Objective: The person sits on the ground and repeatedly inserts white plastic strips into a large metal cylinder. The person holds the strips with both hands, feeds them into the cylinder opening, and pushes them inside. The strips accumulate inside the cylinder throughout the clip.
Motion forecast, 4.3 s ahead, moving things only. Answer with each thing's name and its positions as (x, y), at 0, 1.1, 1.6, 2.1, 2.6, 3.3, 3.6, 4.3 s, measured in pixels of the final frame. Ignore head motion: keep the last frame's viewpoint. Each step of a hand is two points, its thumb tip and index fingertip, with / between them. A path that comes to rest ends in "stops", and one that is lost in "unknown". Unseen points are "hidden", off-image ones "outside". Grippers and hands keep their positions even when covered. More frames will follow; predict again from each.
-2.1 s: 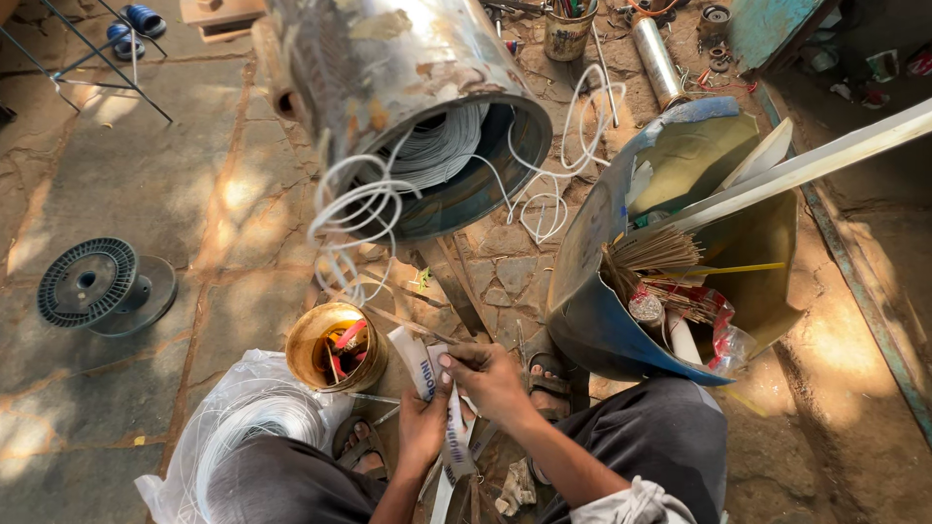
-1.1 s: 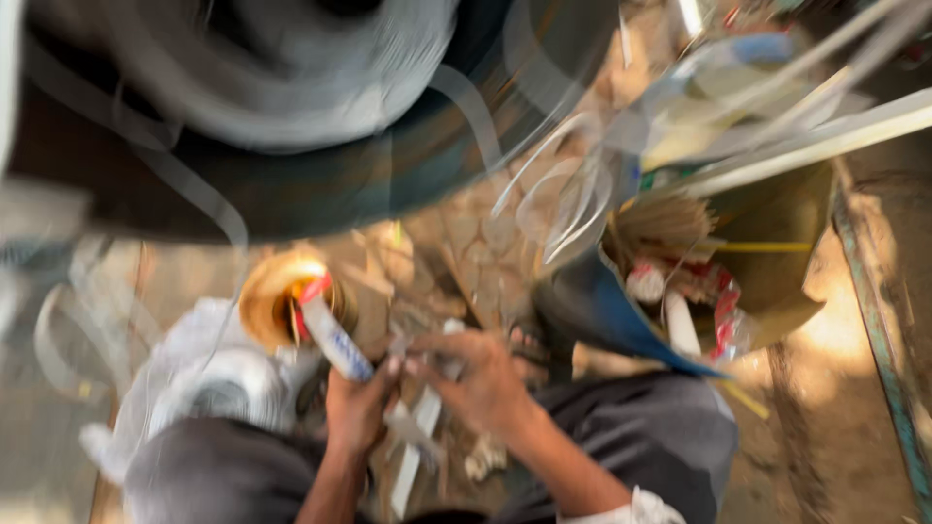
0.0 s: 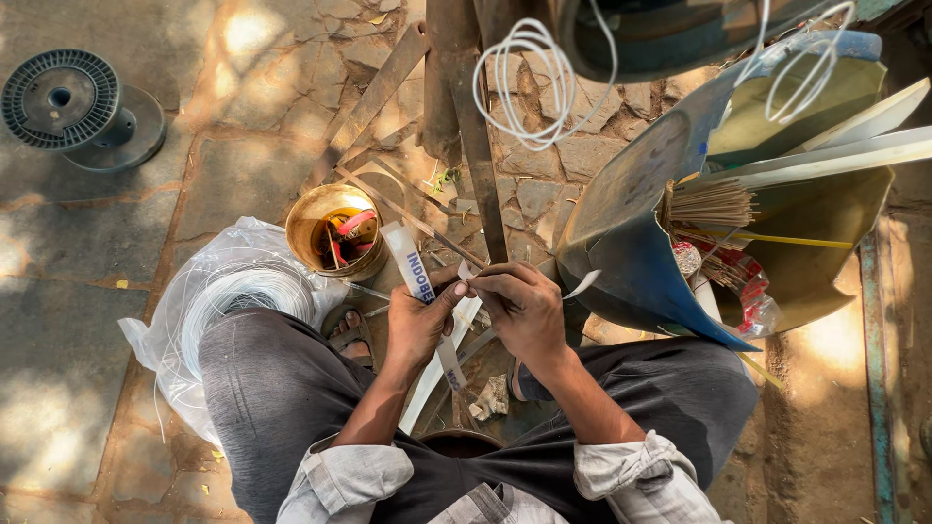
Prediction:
bunch of white printed plastic strips: (418, 279) (408, 278) (401, 279) (407, 276) (397, 260) (413, 274) (397, 270) (409, 273)
single white printed plastic strip: (469, 274) (460, 285) (456, 287) (445, 278) (439, 289) (444, 276) (458, 282) (455, 291)
left hand: (463, 287)/(465, 272) (451, 280)/(455, 278) (448, 278)/(448, 279) (437, 263)/(427, 274) (412, 250)/(416, 270) (444, 263)/(440, 272) (429, 256)/(431, 268) (441, 264)/(445, 284)
right hand: (475, 289)/(473, 279) (462, 289)/(466, 280) (459, 291)/(465, 294) (448, 280)/(452, 274) (445, 288)/(448, 283) (449, 278)/(450, 280) (459, 284)/(460, 281) (451, 291)/(458, 277)

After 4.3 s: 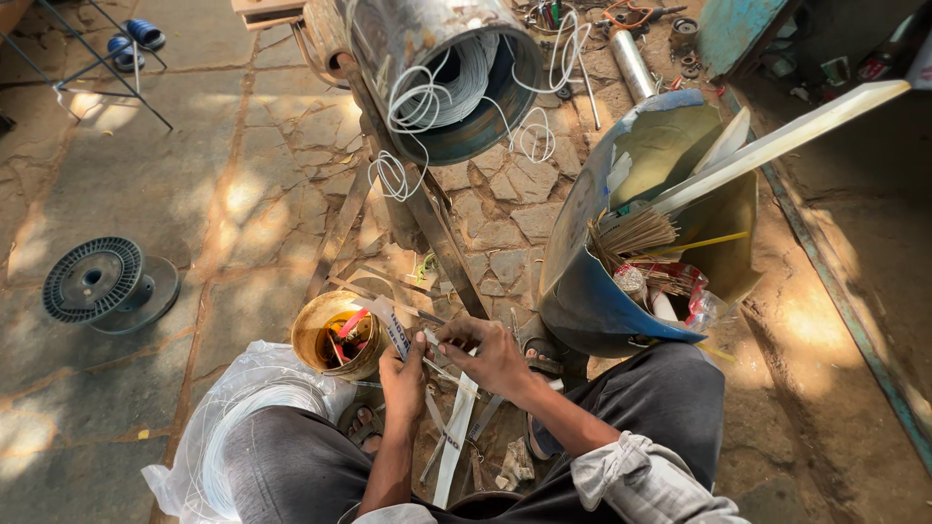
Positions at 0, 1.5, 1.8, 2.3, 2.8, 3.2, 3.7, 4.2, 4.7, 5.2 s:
bunch of white printed plastic strips: (398, 338) (408, 338) (415, 332) (401, 335) (389, 341) (377, 339) (381, 335) (385, 333) (386, 332) (395, 334)
single white printed plastic strip: (437, 342) (502, 420) (545, 368) (449, 364) (443, 389) (499, 338) (539, 281) (519, 263) (485, 169) (486, 176)
left hand: (422, 323)/(431, 341) (432, 335)/(437, 348) (437, 329)/(443, 340) (423, 330)/(430, 333) (413, 334)/(421, 341) (398, 328)/(409, 336) (410, 324)/(416, 319) (413, 324)/(416, 319) (415, 320)/(421, 316) (426, 319)/(425, 331)
right hand: (431, 338)/(436, 327) (444, 349)/(449, 319) (438, 346)/(441, 327) (437, 356)/(416, 327) (424, 383)/(405, 331) (437, 342)/(465, 251) (436, 199)/(478, 151) (452, 164)/(455, 124) (445, 171)/(453, 144) (447, 147)/(448, 137)

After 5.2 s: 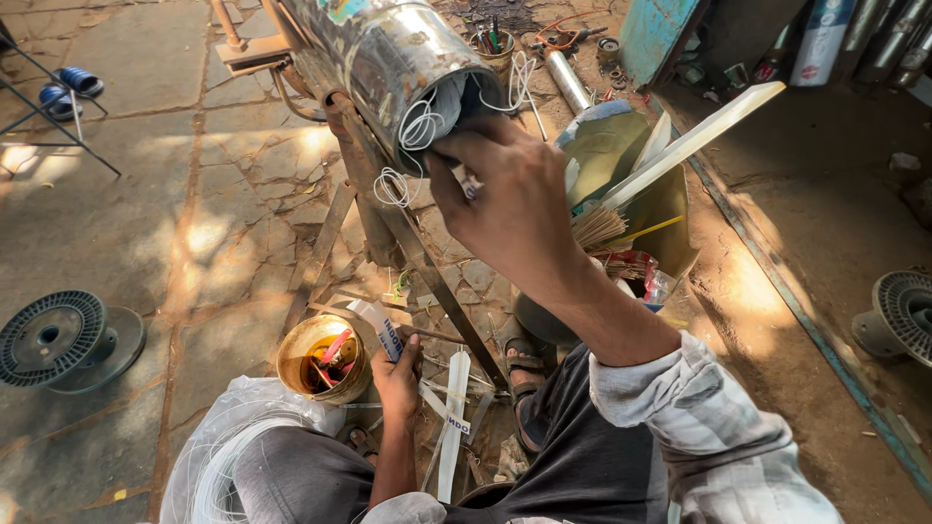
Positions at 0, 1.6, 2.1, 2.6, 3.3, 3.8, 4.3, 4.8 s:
bunch of white printed plastic strips: (390, 341) (403, 303) (396, 345) stops
single white printed plastic strip: (469, 182) hidden (459, 383) (516, 320) (533, 238) (510, 224) (522, 226) (473, 172)
left hand: (417, 323)/(417, 334) (427, 308)/(428, 316) (423, 321)/(428, 339) (403, 327)/(415, 327) (406, 327)/(414, 324) (405, 328)/(413, 330) stops
right hand: (435, 162)/(436, 153) (407, 361)/(375, 334) (434, 382)/(408, 332) (465, 335)/(473, 251) (455, 181)/(466, 142) (450, 173)/(465, 150) (433, 170)/(433, 131) (454, 169)/(465, 157)

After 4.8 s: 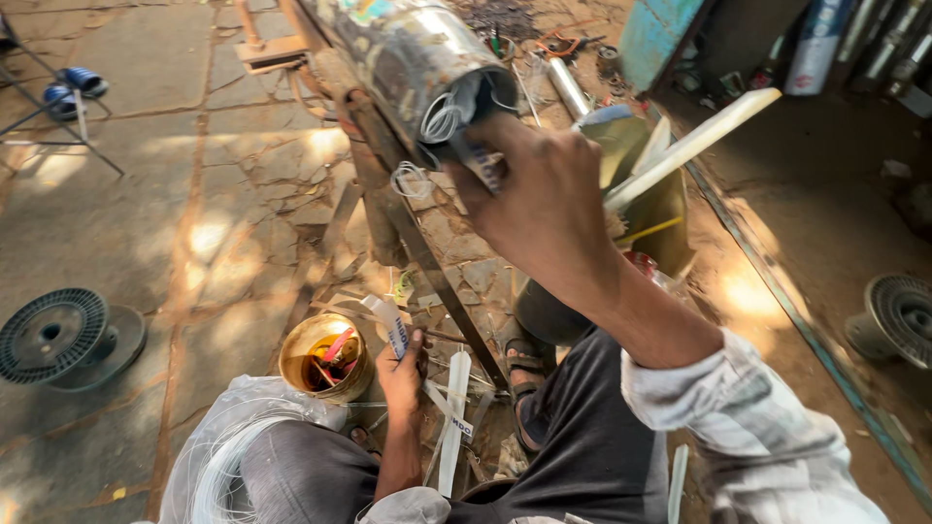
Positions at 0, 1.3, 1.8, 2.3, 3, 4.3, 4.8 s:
single white printed plastic strip: (486, 167) (508, 166) (459, 341) (455, 347) hidden (519, 223) (531, 224)
left hand: (418, 319)/(425, 328) (417, 319)/(424, 316) (429, 330)/(433, 343) (439, 335)/(442, 335) (425, 326)/(432, 323) stops
right hand: (468, 164)/(478, 153) (462, 149)/(472, 141) (480, 357)/(483, 345) (461, 369)/(434, 342) (453, 225)/(455, 124) (446, 175)/(457, 144) (447, 166)/(447, 132)

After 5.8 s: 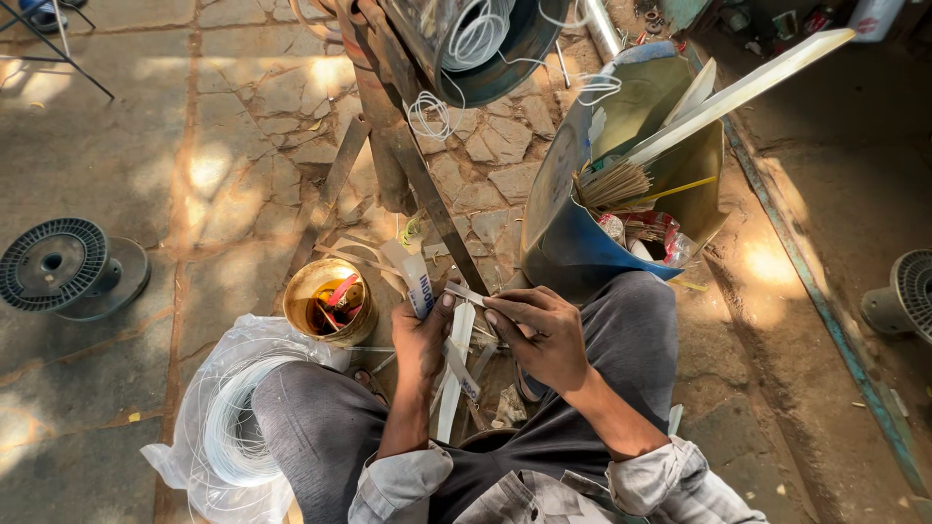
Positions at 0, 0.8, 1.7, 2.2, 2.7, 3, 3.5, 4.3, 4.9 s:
bunch of white printed plastic strips: (421, 293) (406, 292) (399, 291) (416, 293) (432, 293) (431, 293) (417, 292) stops
single white printed plastic strip: (469, 295) (545, 311) (537, 195) (581, 163) (620, 148) (643, 154) (598, 132) (499, 83) (500, 95)
left hand: (452, 291)/(456, 284) (433, 281)/(444, 280) (425, 289)/(434, 290) (441, 288)/(449, 285) (456, 294)/(464, 290) (455, 292)/(464, 287) (446, 285)/(454, 282) stops
right hand: (489, 314)/(486, 298) (488, 300)/(482, 227) (480, 121)/(498, 85) (480, 111)/(483, 106) (466, 127)/(496, 113) (476, 138)/(502, 95) (461, 107)/(481, 63) (464, 64)/(486, 73) (471, 67)/(485, 61)

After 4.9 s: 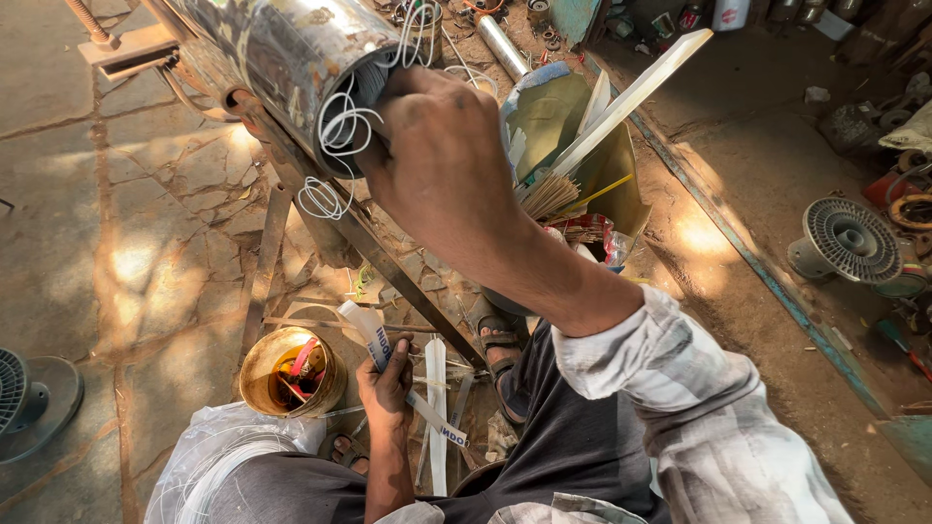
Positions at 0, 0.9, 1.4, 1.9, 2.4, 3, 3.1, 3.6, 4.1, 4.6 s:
right hand: (363, 134)/(375, 126) (378, 159)/(390, 145) (365, 145)/(384, 145) (370, 143)/(377, 142) (373, 149)/(386, 151) (358, 130)/(371, 137) (347, 116)/(361, 128) (347, 113)/(360, 127) (410, 173)/(389, 151) (406, 190)/(393, 156)

